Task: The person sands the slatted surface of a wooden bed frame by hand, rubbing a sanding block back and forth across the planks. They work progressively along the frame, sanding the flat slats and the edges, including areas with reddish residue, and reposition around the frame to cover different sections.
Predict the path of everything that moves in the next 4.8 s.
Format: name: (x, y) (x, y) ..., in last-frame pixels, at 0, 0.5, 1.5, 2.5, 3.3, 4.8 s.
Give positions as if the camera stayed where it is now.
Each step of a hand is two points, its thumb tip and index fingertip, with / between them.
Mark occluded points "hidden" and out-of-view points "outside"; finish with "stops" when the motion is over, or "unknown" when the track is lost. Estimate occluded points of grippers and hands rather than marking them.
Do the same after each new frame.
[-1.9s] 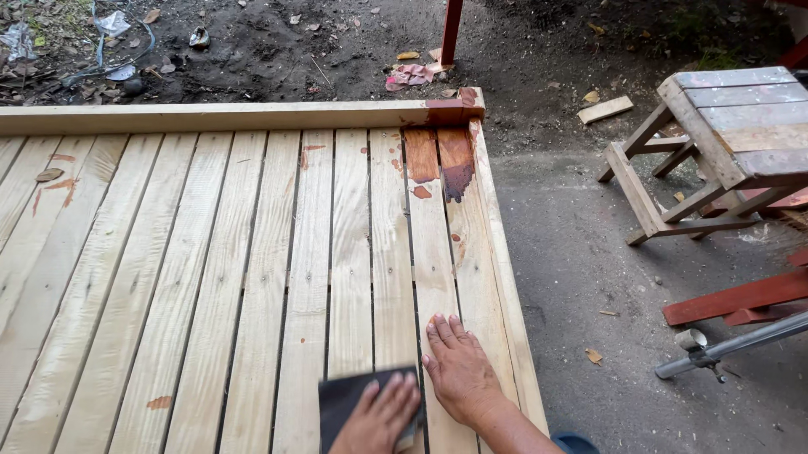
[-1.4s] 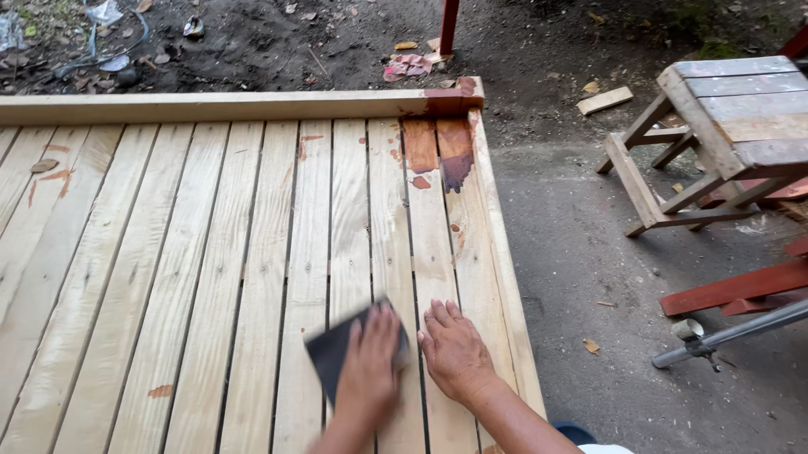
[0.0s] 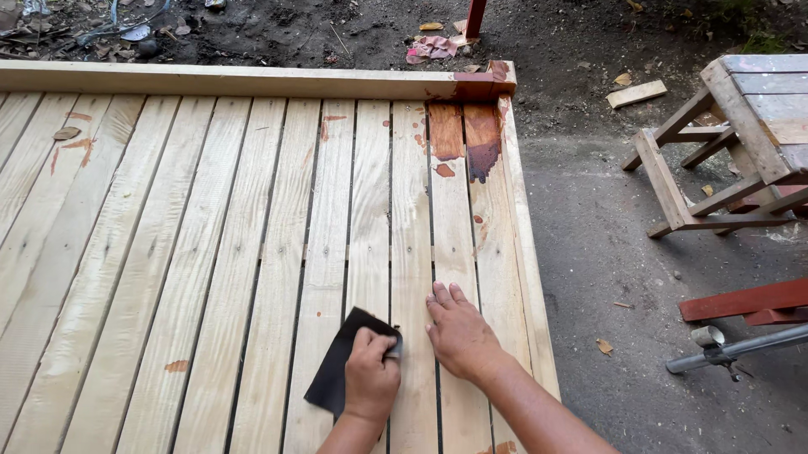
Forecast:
black sandpaper sheet: (351, 366) (358, 296) (359, 157) (357, 239) (351, 209) (353, 209)
left hand: (388, 341)/(396, 329) (391, 271)/(396, 263) (389, 133)/(395, 132) (388, 227)/(394, 220) (384, 197)/(386, 190) (382, 195)/(385, 189)
right hand: (432, 325)/(433, 297) (427, 309)/(427, 284) (421, 274)/(414, 248) (426, 269)/(416, 244) (412, 187)/(403, 162) (403, 203)/(397, 181)

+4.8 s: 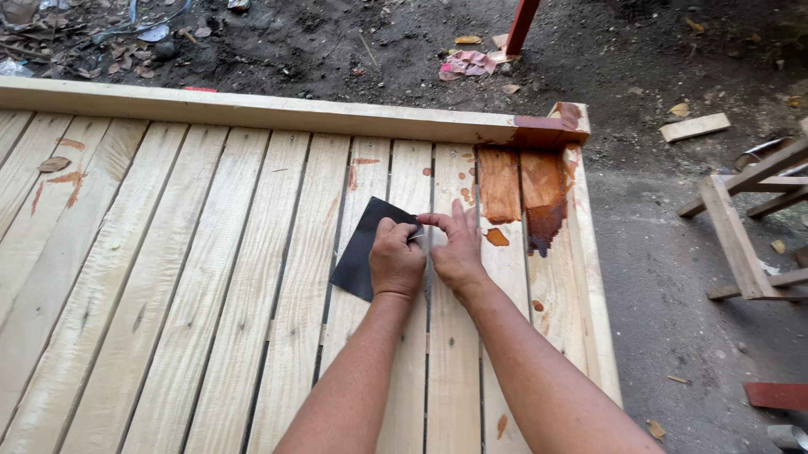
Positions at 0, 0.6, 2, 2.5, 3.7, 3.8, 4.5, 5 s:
black sandpaper sheet: (375, 251) (384, 234) (411, 332) (422, 291) (423, 210) (423, 266) (460, 302) (480, 338)
left hand: (410, 237)/(413, 230) (420, 219)/(425, 212) (451, 348)/(443, 306) (464, 301)/(462, 261) (468, 213)/(463, 177) (466, 267)/(466, 228) (496, 326)/(506, 290) (517, 363)/(535, 324)
right hand: (433, 247)/(426, 221) (473, 337)/(467, 307) (505, 350)/(498, 318) (492, 346)/(489, 314) (484, 357)/(496, 315) (484, 357)/(495, 316) (516, 343)/(523, 310) (551, 309)/(554, 289)

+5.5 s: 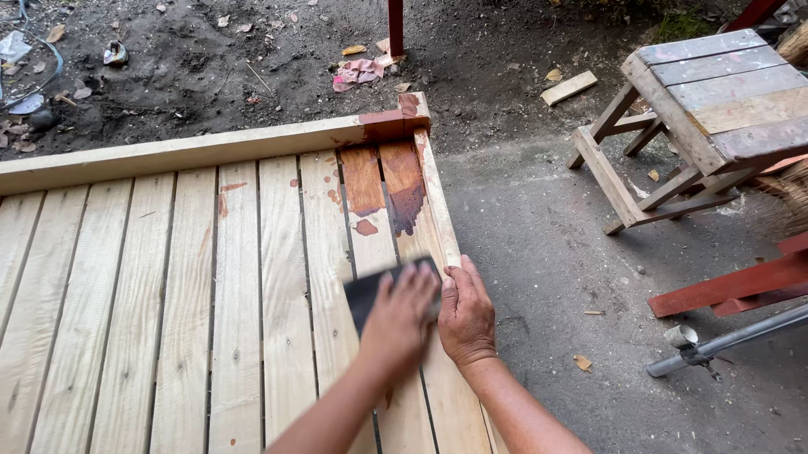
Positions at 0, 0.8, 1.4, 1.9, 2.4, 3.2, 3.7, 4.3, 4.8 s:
black sandpaper sheet: (391, 299) (388, 278) (389, 300) (418, 400) outside (412, 362) (421, 429) (413, 414) (384, 419)
left hand: (427, 311)/(429, 270) (424, 295)/(428, 257) (424, 320)/(432, 284) (436, 424)/(460, 386) outside (438, 398)/(456, 364) outside/(469, 437) outside/(458, 410) (417, 442)/(430, 386)
right hand: (451, 280)/(450, 269) (468, 275)/(461, 261) (466, 282)/(461, 264) (481, 291)/(465, 272) (482, 301)/(466, 283) (481, 313)/(468, 293) (471, 320)/(467, 297) (452, 313)/(448, 295) (448, 313)/(446, 298)

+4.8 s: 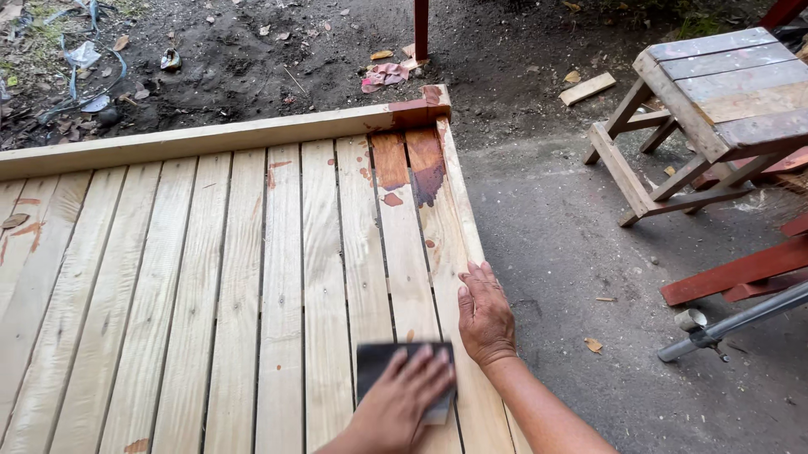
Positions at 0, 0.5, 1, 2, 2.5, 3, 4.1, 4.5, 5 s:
black sandpaper sheet: (403, 380) (362, 294) (332, 255) (388, 445) (376, 385) (319, 287) (332, 368) (331, 402) (326, 262)
left hand: (432, 401)/(446, 352) (404, 308)/(396, 268) (375, 264)/(368, 230) outside/(434, 431) (413, 395)/(411, 355) (355, 290)/(356, 274) (363, 353)/(363, 342) (364, 381)/(364, 367) (350, 241)/(352, 236)
right hand: (464, 287)/(462, 275) (469, 288)/(465, 277) (470, 290)/(466, 281) (475, 288)/(470, 282) (475, 288)/(472, 284) (471, 302)/(469, 300) (462, 325)/(465, 324) stops

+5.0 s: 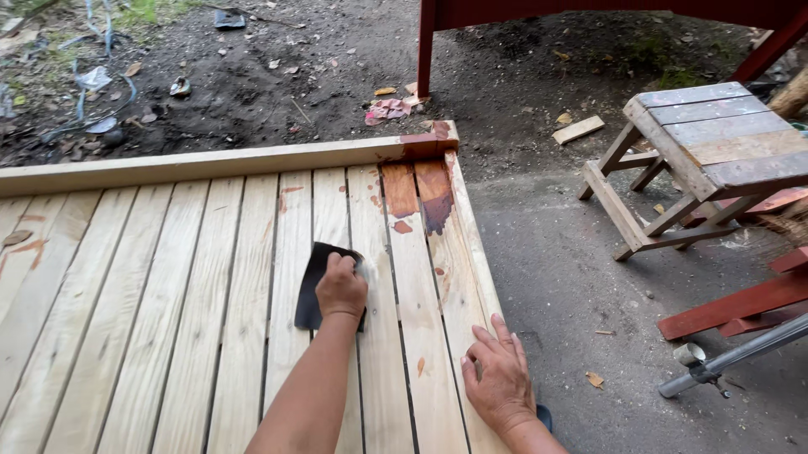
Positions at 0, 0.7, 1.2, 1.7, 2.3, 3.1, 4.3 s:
black sandpaper sheet: (328, 288) (324, 223) (327, 358) (400, 423) (451, 358) (442, 277) (458, 298)
left hand: (353, 267)/(355, 262) (345, 203)/(350, 199) (358, 337)/(360, 327) (414, 424)/(421, 373) (475, 341)/(467, 311) (470, 294)/(467, 248) (480, 301)/(460, 267)
right hand: (466, 358)/(469, 358) (422, 349)/(428, 320) (435, 340)/(431, 313) (474, 322)/(485, 295) (496, 317)/(496, 295) (531, 295)/(514, 286) (457, 295)/(447, 288)

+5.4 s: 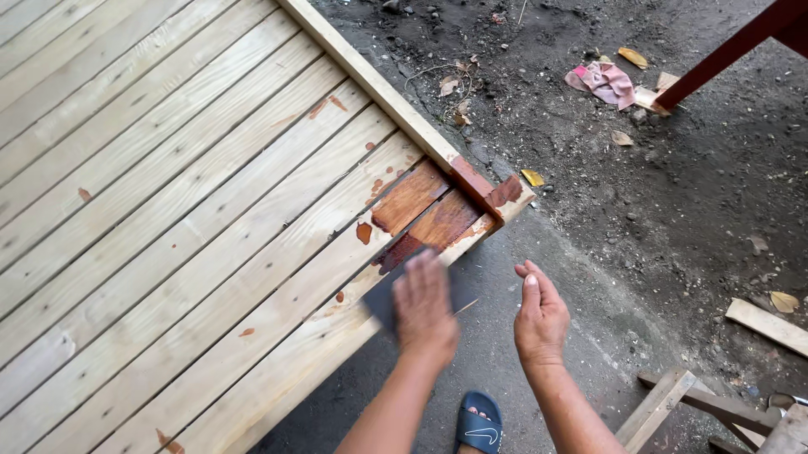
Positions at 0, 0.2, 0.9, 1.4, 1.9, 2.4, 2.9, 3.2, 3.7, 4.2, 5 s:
black sandpaper sheet: (407, 300) (465, 260) (350, 379) (359, 372) (366, 366) outside outside (396, 345) (425, 314) (387, 350) (488, 256)
left hand: (434, 312)/(434, 255) (481, 270)/(475, 222) (371, 387)/(364, 337) (375, 379)/(365, 337) (380, 380)/(363, 334) (317, 437)/(289, 422) outside/(250, 445) (427, 326)/(395, 305) (444, 293)/(432, 276) (423, 313)/(410, 300) (500, 235)/(492, 214)
right hand: (531, 277)/(526, 265) (519, 268)/(508, 261) (400, 280)/(393, 263) (369, 284)/(372, 256) (379, 278)/(388, 242) (385, 278)/(393, 243) (371, 284)/(381, 246) (383, 256)/(386, 239) (486, 145)/(472, 143) (502, 151)/(479, 155) (495, 159)/(478, 161)

